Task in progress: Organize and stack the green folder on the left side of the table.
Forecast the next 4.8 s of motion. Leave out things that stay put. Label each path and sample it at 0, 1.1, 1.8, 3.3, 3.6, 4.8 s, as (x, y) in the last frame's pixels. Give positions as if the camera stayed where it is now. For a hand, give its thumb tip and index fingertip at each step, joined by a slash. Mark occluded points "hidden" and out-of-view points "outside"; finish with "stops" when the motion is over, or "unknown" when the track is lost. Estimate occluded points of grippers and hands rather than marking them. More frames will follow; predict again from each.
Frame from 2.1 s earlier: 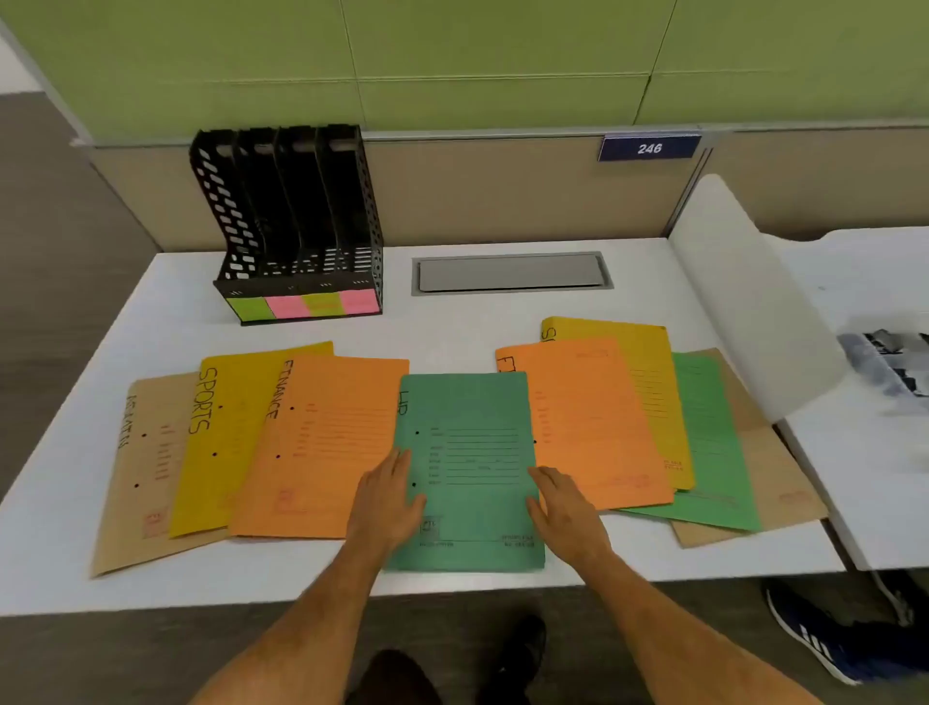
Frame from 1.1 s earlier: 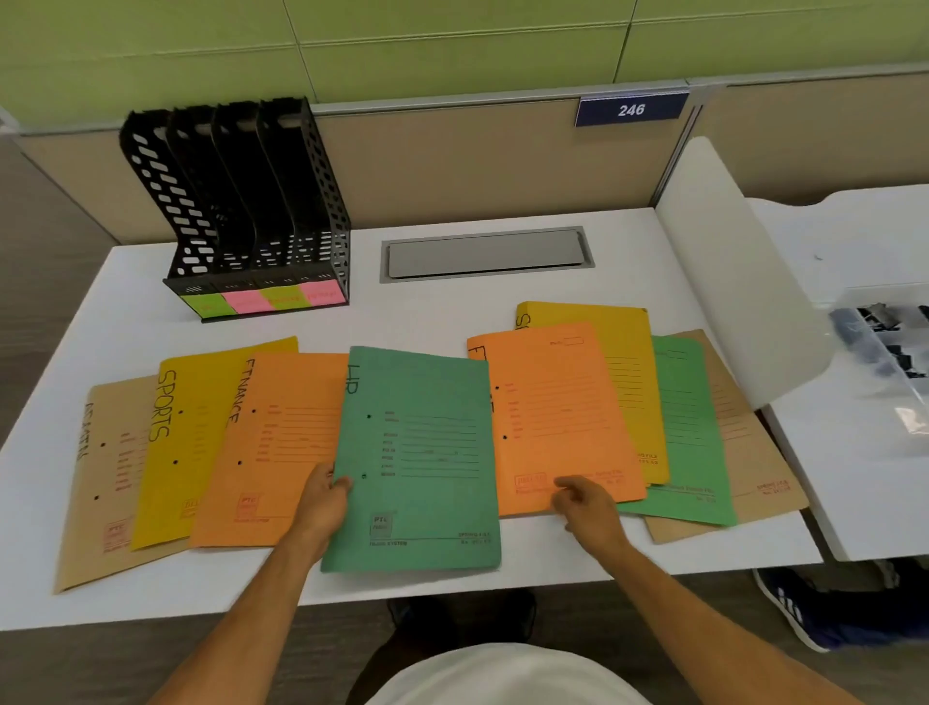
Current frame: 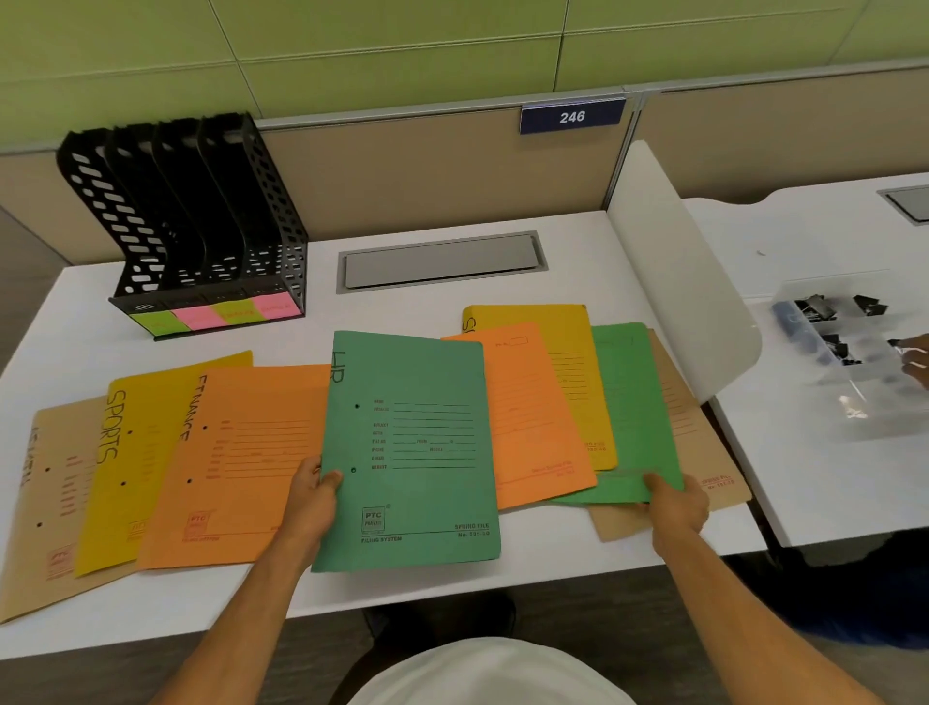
dark green HR folder: (408, 448) (384, 442) (390, 435) (236, 449) (239, 442) (250, 441)
light green HR folder: (624, 417) (486, 386) (413, 437) (247, 458) (249, 451) (257, 448)
darker orange FINANCE folder: (244, 464) (244, 464) (244, 464) (244, 464) (244, 464) (440, 440)
yellow SPORTS folder: (142, 459) (142, 459) (142, 459) (142, 459) (148, 465) (247, 401)
brown ADMIN folder: (55, 504) (55, 504) (55, 504) (55, 504) (53, 497) (147, 455)
left hand: (334, 474)/(341, 461) (333, 468)/(334, 450) (343, 468)/(327, 450) (65, 536)/(23, 524) (88, 538)/(17, 519) (164, 485)/(171, 467)
right hand: (652, 477)/(662, 476) (573, 440)/(573, 423) (502, 499)/(502, 489) (278, 492)/(283, 465) (277, 484)/(284, 458) (297, 479)/(296, 447)

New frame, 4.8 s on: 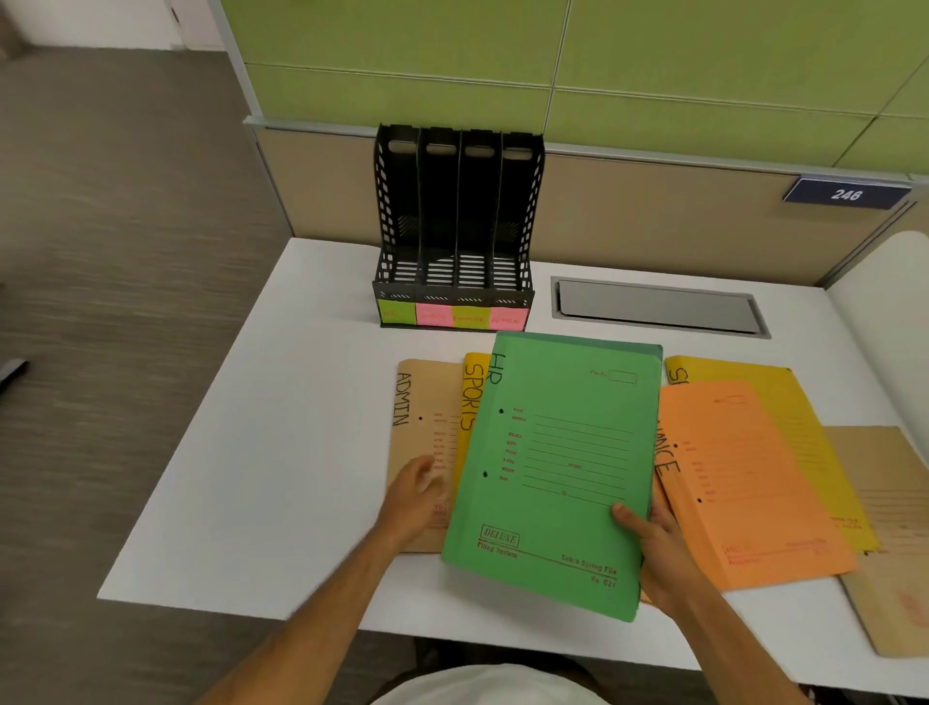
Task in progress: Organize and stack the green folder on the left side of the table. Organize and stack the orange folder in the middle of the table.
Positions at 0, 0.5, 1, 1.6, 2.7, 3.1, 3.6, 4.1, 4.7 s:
dark green HR folder: (563, 462) (503, 461) (384, 447) (308, 446) (278, 467) stops
light green HR folder: (559, 470) (501, 467) (391, 452) (316, 444) (283, 463) stops
darker orange FINANCE folder: (662, 491) (600, 480) stops
yellow SPORTS folder: (473, 407) (500, 442) stops
left hand: (447, 483)/(442, 463) (435, 496)/(427, 470) (292, 454)/(300, 454) (219, 461)/(225, 449) (207, 500)/(209, 445) (215, 502)/(207, 456) (286, 505)/(275, 448) (394, 549)/(379, 492) (504, 558)/(489, 502)
right hand: (614, 514)/(611, 480) (576, 502)/(580, 492) (457, 474)/(452, 477) (375, 457)/(375, 429) (326, 524)/(338, 491) (325, 528)/(345, 484) (362, 534)/(380, 485) (478, 571)/(489, 519) (601, 604)/(610, 552)

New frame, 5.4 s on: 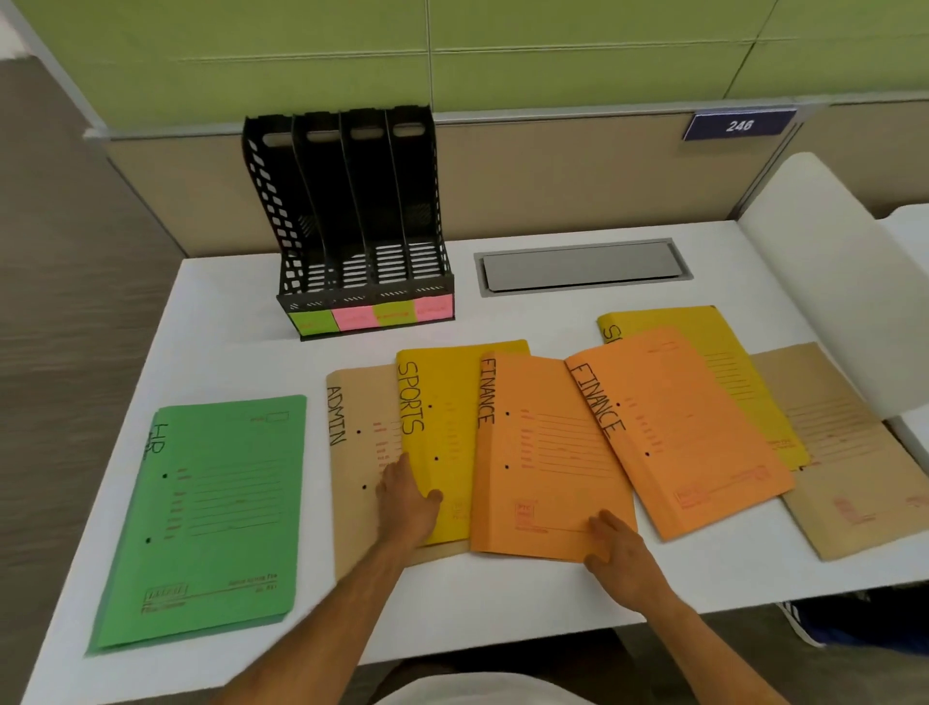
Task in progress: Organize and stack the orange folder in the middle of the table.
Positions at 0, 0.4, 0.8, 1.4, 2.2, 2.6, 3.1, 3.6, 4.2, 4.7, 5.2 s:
darker orange FINANCE folder: (550, 456) (550, 456) (550, 456) (550, 456) (542, 456) (559, 453) (568, 443) (554, 439) (578, 444) (557, 438) (567, 430)
lighter orange FINANCE folder: (676, 429) (676, 429) (676, 429) (676, 429) (677, 426) (675, 422) (679, 415) (610, 420) (580, 435) (552, 429) (561, 422)
yellow SPORTS folder: (444, 440) (451, 439) (433, 445) (400, 462) (385, 465) stops
yellow SPORTS folder: (723, 378) (723, 378) (723, 378) (723, 378) (723, 378) (723, 378) (723, 378) (723, 378) (723, 378) (706, 387) (698, 382)
left hand: (442, 491)/(404, 454) (441, 468)/(406, 453) (396, 489)/(398, 476) (383, 500)/(361, 478) (505, 512)/(452, 472) (513, 504)/(495, 489) (518, 492)/(507, 478) (531, 485)/(519, 471) (543, 480)/(527, 472) (506, 493)/(492, 474) (520, 490)/(504, 469)
right hand: (590, 551)/(593, 518) (591, 538)/(591, 517) (587, 535)/(587, 507) (578, 539)/(578, 515) (655, 519)/(680, 458) (646, 538)/(669, 458) (662, 480)/(668, 438) (603, 470)/(588, 443) (566, 509)/(551, 477) (684, 459)/(681, 465) (688, 458)/(694, 467)

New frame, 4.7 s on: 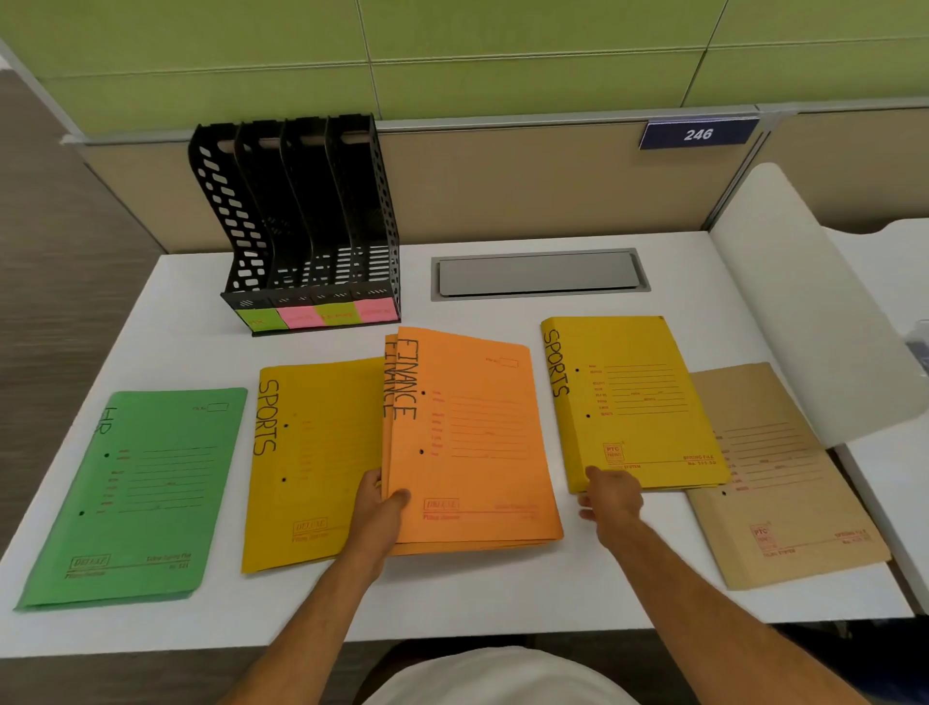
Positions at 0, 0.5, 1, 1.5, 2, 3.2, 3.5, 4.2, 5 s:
darker orange FINANCE folder: (464, 445) (473, 438) (463, 444) (438, 426) (381, 431) (401, 450) (433, 445) (582, 476) (595, 475)
lighter orange FINANCE folder: (472, 436) (480, 429) (472, 435) (448, 416) (391, 421) (412, 439) (441, 435) (589, 466) (602, 466)
yellow SPORTS folder: (631, 403) (628, 398) (638, 398) (595, 398) (497, 437) (423, 453) stops
left hand: (403, 495)/(394, 476) (413, 493)/(404, 472) (406, 500)/(395, 476) (367, 482)/(357, 458) (309, 494)/(302, 470) (329, 506)/(327, 484) (370, 502)/(362, 478) (527, 520)/(528, 501) (547, 563)/(526, 490)
right hand: (592, 475)/(591, 481) (602, 474)/(605, 483) (621, 465)/(625, 468) (566, 469)/(574, 448) (434, 509)/(434, 494) (515, 506)/(487, 507) (531, 512)/(524, 503) (681, 532)/(670, 519) (688, 552)/(696, 510)

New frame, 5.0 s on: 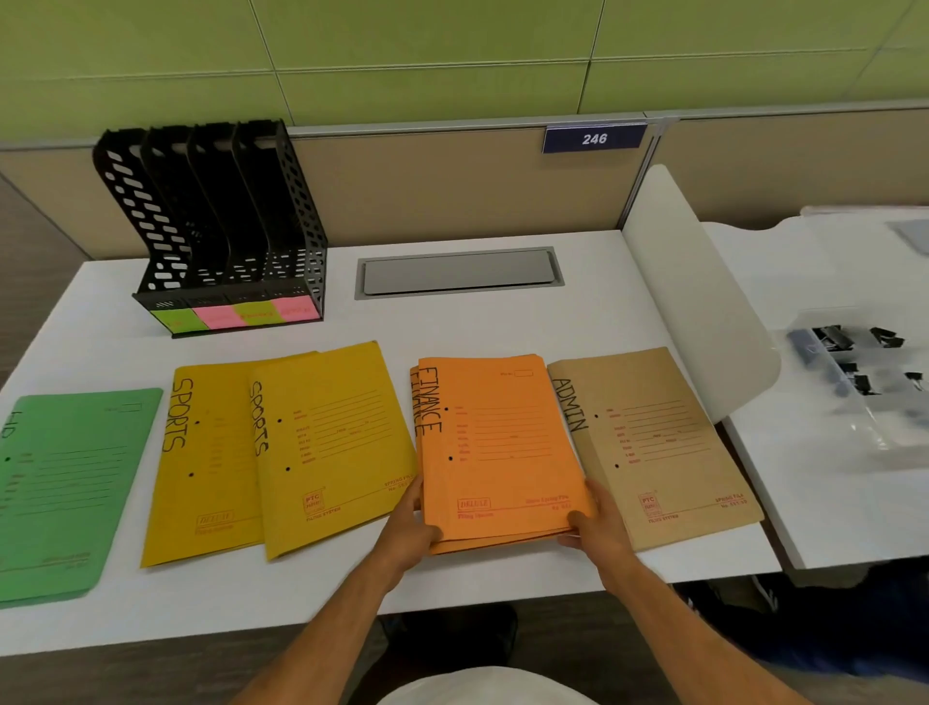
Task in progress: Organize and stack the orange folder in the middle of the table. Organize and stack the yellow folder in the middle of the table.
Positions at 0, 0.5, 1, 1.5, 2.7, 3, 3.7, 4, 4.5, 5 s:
brown ADMIN folder: hidden hidden hidden hidden (184, 450) (158, 415) (152, 363) (277, 369) (428, 381) (511, 394)
left hand: (438, 537)/(423, 470) (441, 529)/(424, 482) (358, 500)/(347, 464) (188, 525)/(153, 500) (135, 491)/(136, 483) (64, 473)/(69, 462) (39, 448)/(40, 438) (167, 442)/(173, 430) (366, 458)/(367, 441) (453, 471)/(459, 447)
right hand: (574, 521)/(586, 482) (572, 514)/(579, 488) (477, 486)/(482, 456) (359, 525)/(367, 492) (367, 521)/(365, 491) (369, 524)/(365, 494) (358, 515)/(362, 485) (381, 485)/(389, 468) (512, 491)/(506, 474) (571, 490)/(565, 469)

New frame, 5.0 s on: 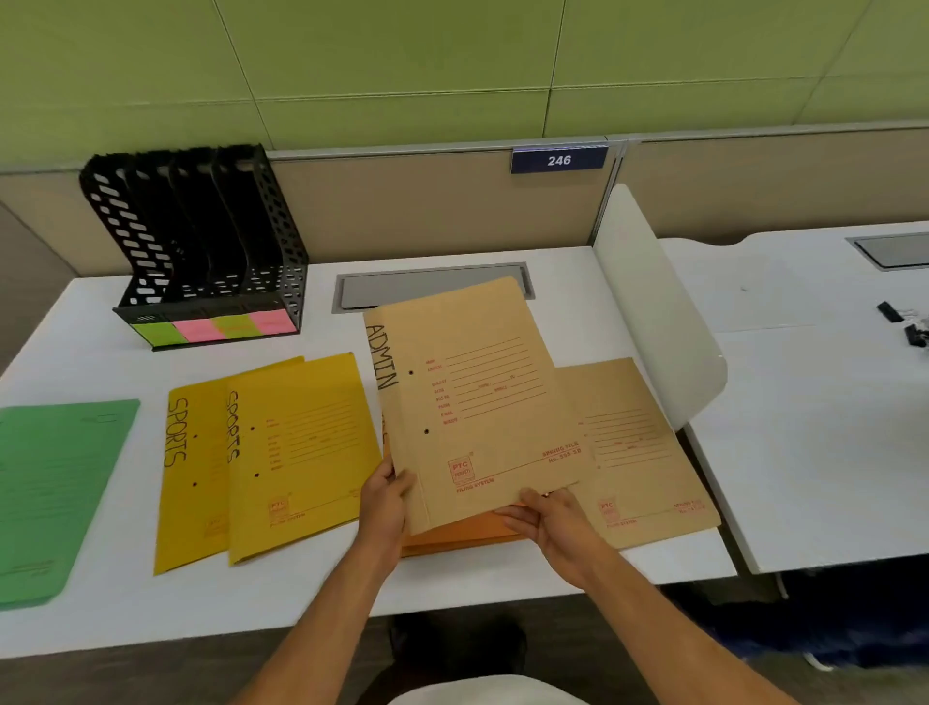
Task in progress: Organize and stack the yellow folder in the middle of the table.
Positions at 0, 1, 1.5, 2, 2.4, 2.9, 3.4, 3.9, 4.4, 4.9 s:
yellow SPORTS folder: (302, 455) (302, 455) (302, 455) (302, 455) (302, 455) (302, 455) (290, 451) (234, 462) (239, 458) (256, 467)
brown ADMIN folder: (478, 403) (612, 447) (623, 453) stops
left hand: (409, 474)/(416, 451) (435, 491)/(436, 470) (428, 491)/(431, 471) (414, 495)/(415, 476) (341, 494)/(344, 476) (183, 533)/(188, 510) (232, 508)/(240, 503) (172, 520)/(175, 511) (163, 512)/(170, 500) (174, 512)/(181, 500)
right hand: (522, 492)/(518, 473) (658, 525)/(668, 511) (666, 535)/(676, 522) (651, 544)/(677, 546) (546, 491)/(554, 472) (338, 527)/(352, 501) (307, 546)/(325, 512) (305, 491)/(324, 464) (283, 494)/(315, 475) (298, 509)/(333, 477)

